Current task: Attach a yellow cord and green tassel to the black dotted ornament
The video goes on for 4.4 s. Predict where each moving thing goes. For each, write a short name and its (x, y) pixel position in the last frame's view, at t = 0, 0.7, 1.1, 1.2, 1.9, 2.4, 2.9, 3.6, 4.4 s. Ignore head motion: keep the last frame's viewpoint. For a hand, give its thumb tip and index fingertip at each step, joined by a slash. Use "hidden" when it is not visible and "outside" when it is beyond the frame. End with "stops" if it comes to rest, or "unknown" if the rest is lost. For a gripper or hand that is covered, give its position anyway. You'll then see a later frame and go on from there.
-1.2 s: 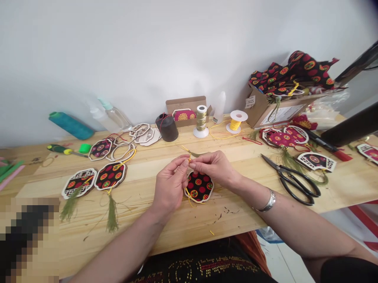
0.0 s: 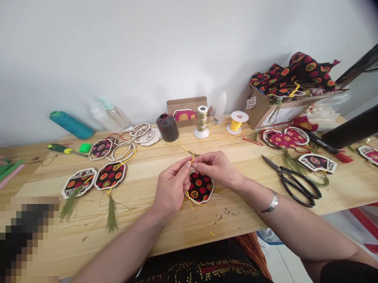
yellow cord: (192, 161) (191, 162) (191, 164) (191, 164) (192, 163) (192, 162) (193, 164) (196, 168) (194, 169)
left hand: (193, 163)/(194, 157) (192, 164)/(195, 162) (192, 162)/(194, 166) (192, 162)/(194, 166) (191, 164)/(193, 162) (191, 164)/(193, 161) (191, 166)/(195, 164) (200, 169)/(200, 177) (198, 169)/(198, 175)
right hand: (192, 166)/(190, 171) (193, 166)/(190, 169) (192, 166)/(191, 169) (192, 166)/(191, 169) (193, 165)/(193, 167) (194, 165)/(192, 168) (195, 166)/(193, 170) (195, 162)/(197, 164) (194, 166)/(193, 165)

